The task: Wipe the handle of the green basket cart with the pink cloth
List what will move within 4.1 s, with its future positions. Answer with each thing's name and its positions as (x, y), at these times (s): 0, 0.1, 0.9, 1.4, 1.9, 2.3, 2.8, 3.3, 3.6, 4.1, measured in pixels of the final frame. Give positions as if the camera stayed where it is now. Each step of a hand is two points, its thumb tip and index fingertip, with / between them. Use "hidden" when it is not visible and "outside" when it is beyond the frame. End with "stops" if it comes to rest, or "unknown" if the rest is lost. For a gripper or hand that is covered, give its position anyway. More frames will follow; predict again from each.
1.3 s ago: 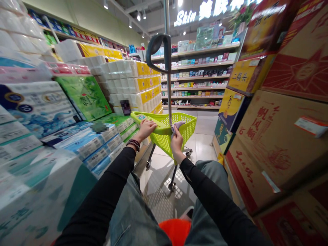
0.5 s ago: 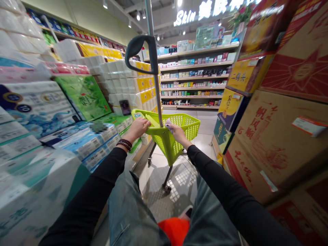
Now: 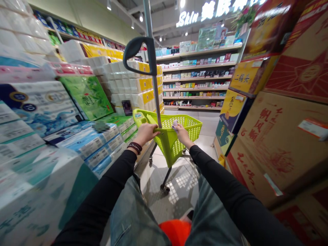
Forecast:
pink cloth: (175, 124) (172, 123) (170, 126) (170, 125) (169, 124) (165, 124) (168, 125) (168, 127) (164, 126) (161, 125)
right hand: (175, 130)/(171, 128) (172, 130)/(168, 128) (171, 130)/(166, 126) (172, 132)/(166, 127) (170, 134)/(164, 126) (168, 135)/(161, 128) (171, 137)/(165, 128) (172, 134)/(165, 128) (169, 133)/(161, 128) (163, 132)/(158, 128)

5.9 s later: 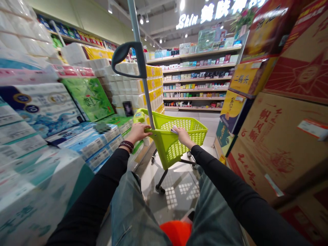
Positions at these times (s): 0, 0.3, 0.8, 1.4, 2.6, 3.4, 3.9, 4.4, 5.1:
pink cloth: (174, 130) (165, 128) (168, 129) (171, 130) (168, 130) (173, 132) (162, 132) (166, 132) (169, 133)
left hand: (151, 133)/(150, 129) (151, 133)/(150, 129) (151, 133)/(150, 129) (151, 133)/(150, 129) (150, 133)/(149, 129) (150, 138)/(157, 128) (155, 140)/(160, 131) (153, 140)/(156, 130) (151, 140)/(155, 130)
right hand: (178, 134)/(171, 131) (171, 133)/(163, 129) (173, 134)/(165, 130) (174, 133)/(169, 130) (172, 134)/(166, 130) (175, 133)/(172, 131) (165, 134)/(160, 131) (170, 134)/(164, 133) (173, 135)/(166, 133)

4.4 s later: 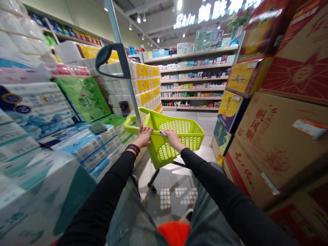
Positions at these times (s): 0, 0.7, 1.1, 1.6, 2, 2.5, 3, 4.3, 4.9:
pink cloth: (163, 133) (166, 133) (161, 133) (165, 133) (174, 134) (173, 135) (164, 134) (170, 135) (170, 137)
right hand: (167, 135)/(162, 133) (170, 135)/(164, 133) (167, 135)/(160, 133) (169, 135)/(164, 134) (179, 137)/(172, 134) (178, 138)/(171, 134) (169, 138)/(162, 133) (177, 138)/(171, 135) (175, 140)/(168, 136)

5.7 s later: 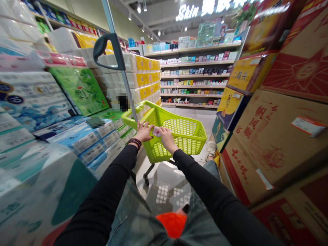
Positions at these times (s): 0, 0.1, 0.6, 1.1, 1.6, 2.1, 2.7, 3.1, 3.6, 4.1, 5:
pink cloth: (156, 131) (160, 133) (167, 134) (163, 133) (163, 134) (169, 134) (173, 135) (172, 136) (165, 133) (163, 133) (173, 138)
right hand: (162, 134)/(155, 130) (165, 136)/(159, 133) (172, 137)/(165, 134) (169, 137)/(163, 131) (169, 136)/(162, 132) (174, 139)/(167, 134) (178, 138)/(172, 135) (176, 139)/(171, 136) (168, 135)/(164, 133) (166, 135)/(162, 133) (175, 140)/(172, 141)

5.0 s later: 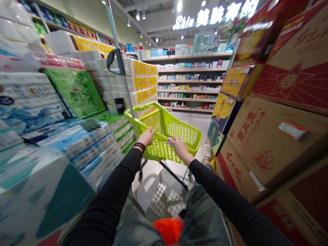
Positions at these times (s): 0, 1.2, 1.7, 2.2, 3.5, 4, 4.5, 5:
pink cloth: (170, 141) (159, 135) (164, 137) (170, 142) (166, 143) (168, 145) (168, 145) (163, 142)
left hand: (152, 141)/(156, 129) (151, 142)/(155, 130) (152, 142)/(157, 130) (153, 143)/(157, 131) (154, 144)/(158, 133) (153, 143)/(156, 131) (156, 145)/(160, 134) (155, 145)/(159, 135)
right hand: (172, 143)/(169, 145) (163, 138)/(159, 135) (167, 139)/(163, 137) (170, 145)/(168, 144) (171, 144)/(165, 141) (172, 147)/(166, 143) (172, 147)/(166, 143) (166, 143)/(162, 141)

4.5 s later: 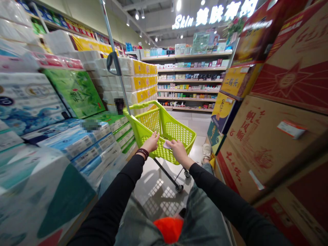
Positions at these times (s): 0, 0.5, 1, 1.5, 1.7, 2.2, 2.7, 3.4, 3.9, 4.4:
pink cloth: (168, 145) (163, 142) (162, 141) (171, 144) (168, 142) (174, 145) (176, 147) (178, 147) (171, 149) (167, 151)
left hand: (156, 145)/(160, 134) (155, 145)/(159, 134) (156, 146)/(160, 135) (157, 146)/(162, 135) (158, 145)/(162, 135) (160, 139)/(160, 133) (160, 140)/(160, 133) (160, 141)/(161, 134) (160, 138)/(158, 132) (162, 141)/(157, 134)
right hand: (171, 147)/(166, 143) (166, 143)/(162, 141) (165, 142)/(162, 141) (172, 146)/(170, 147) (167, 143)/(166, 144) (180, 148)/(172, 145) (180, 149)/(173, 144) (181, 148)/(174, 145) (177, 151)/(170, 147) (172, 155)/(165, 149)

